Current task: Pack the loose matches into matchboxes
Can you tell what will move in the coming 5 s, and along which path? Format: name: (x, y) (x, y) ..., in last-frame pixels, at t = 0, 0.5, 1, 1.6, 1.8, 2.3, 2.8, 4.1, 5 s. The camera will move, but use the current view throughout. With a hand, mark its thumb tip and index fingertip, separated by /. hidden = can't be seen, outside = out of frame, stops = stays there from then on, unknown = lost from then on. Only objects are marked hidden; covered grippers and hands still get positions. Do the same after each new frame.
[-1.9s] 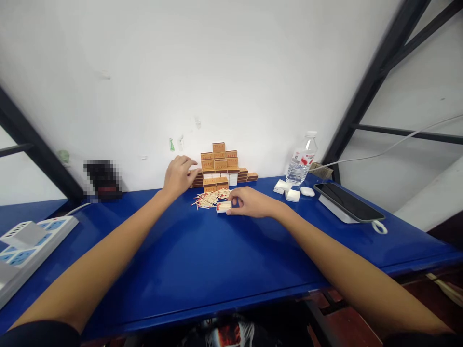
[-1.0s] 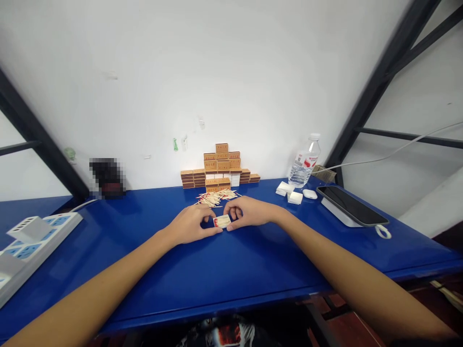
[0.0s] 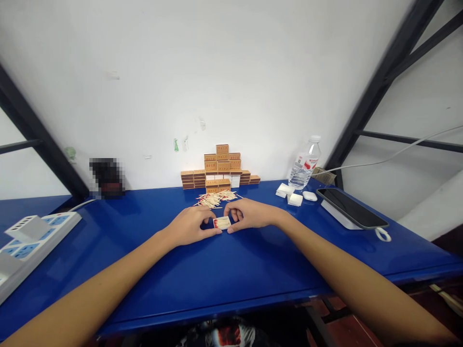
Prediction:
white matchbox tray full of matches: (222, 223) (225, 223) (225, 223) (225, 223) (225, 223) (222, 221) (224, 212) (223, 198) (222, 197)
orange-brown matchbox sleeve: (255, 176) (253, 175) (264, 159) (213, 198) (207, 199) (206, 204) (207, 211) (207, 201) (210, 200)
left hand: (222, 231)/(215, 225) (225, 232)/(220, 220) (215, 213)/(212, 202) (212, 207)/(209, 198) (205, 207)/(202, 202) (203, 211)/(201, 204) (204, 219)/(208, 207) (203, 208)/(205, 199) (204, 203)/(205, 198)
right hand: (230, 236)/(227, 222) (244, 174)/(250, 176) (261, 161)/(265, 168) (222, 207)/(226, 202) (235, 234)/(231, 217) (229, 228)/(226, 217) (232, 219)/(226, 209) (227, 202)/(226, 195) (224, 201)/(226, 196)

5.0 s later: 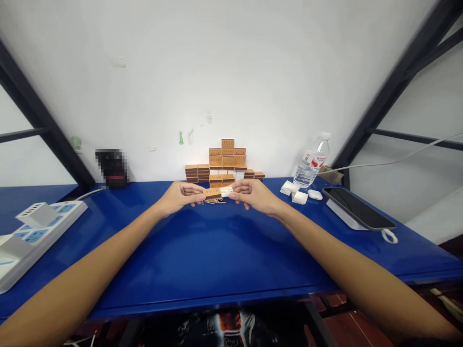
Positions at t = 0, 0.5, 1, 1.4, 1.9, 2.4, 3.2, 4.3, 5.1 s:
orange-brown matchbox sleeve: (213, 194) (218, 190) (198, 162) (201, 163) stops
white matchbox tray: (291, 186) (291, 186) (291, 186) (291, 186) (291, 184) (288, 176) (222, 219) stops
left hand: (207, 197)/(208, 192) (214, 196)/(214, 188) (195, 167)/(196, 164) (197, 164)/(197, 165) (204, 195)/(202, 197) (205, 200)/(202, 201) (221, 227)/(220, 213) (220, 226)/(215, 217) (219, 225)/(214, 217)
right hand: (227, 196)/(229, 191) (216, 200)/(214, 183) (225, 199)/(223, 190) (238, 190)/(235, 191) (286, 173)/(289, 175) (284, 181)/(287, 173) (245, 192)/(248, 193) (234, 196)/(233, 194) (236, 197)/(238, 199)

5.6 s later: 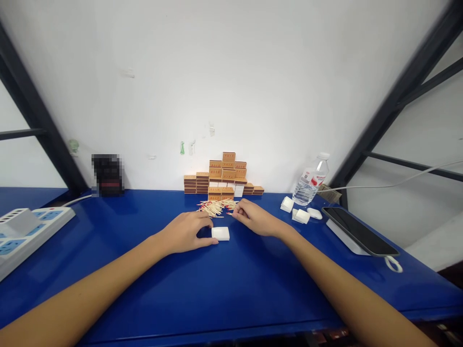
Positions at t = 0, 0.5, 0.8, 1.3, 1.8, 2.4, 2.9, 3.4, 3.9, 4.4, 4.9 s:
small bunch of red-tipped matches: (232, 214) (227, 234) (223, 232) (225, 227) (221, 233) hidden hidden hidden hidden hidden hidden
red-tipped match: hidden hidden hidden hidden hidden hidden (234, 210) (231, 215) (220, 230) (221, 232) hidden
right hand: (233, 214)/(236, 218) (226, 226)/(226, 229) (228, 233)/(231, 235) (229, 230)/(232, 232) (227, 234)/(224, 235) (235, 212)/(238, 217) (235, 210)/(236, 210) (235, 214)/(236, 217) (225, 227)/(220, 227) (224, 229)/(225, 231) (219, 222)/(218, 223)

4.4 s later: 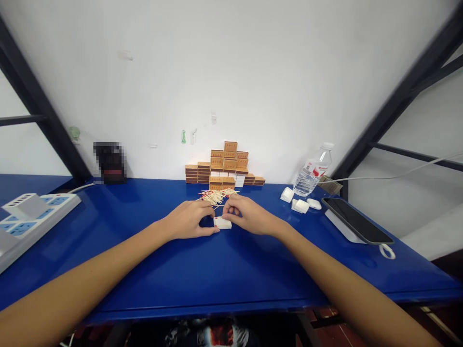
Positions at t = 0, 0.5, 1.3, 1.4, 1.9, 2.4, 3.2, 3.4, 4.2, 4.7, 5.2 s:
red-tipped match: hidden (219, 207) (218, 207) (221, 209) (219, 220) hidden hidden hidden hidden hidden hidden
small bunch of red-tipped matches: hidden hidden hidden hidden hidden hidden (235, 203) (235, 203) (234, 203) (237, 202) (223, 213)
right hand: (224, 217)/(225, 219) (219, 210)/(218, 211) (223, 206)/(225, 208) (223, 207)/(227, 209) (221, 209)/(223, 212) (218, 204)/(222, 207) (240, 198)/(242, 199) (238, 197)/(238, 196) (235, 203)/(240, 205) (238, 201)/(244, 205) (226, 212)/(229, 215)

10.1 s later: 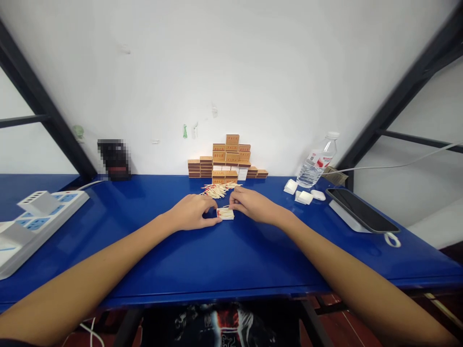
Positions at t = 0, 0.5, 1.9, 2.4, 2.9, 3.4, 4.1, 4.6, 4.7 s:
red-tipped match: hidden hidden hidden hidden hidden (227, 199) (227, 198) (224, 210) hidden
right hand: (230, 207)/(233, 209) (233, 204)/(228, 203) (227, 204)/(229, 207) (230, 213)/(232, 214) (232, 204)/(232, 204) (233, 199)/(233, 201) (229, 199)/(229, 199) (227, 209)/(227, 211) (230, 203)/(230, 206)

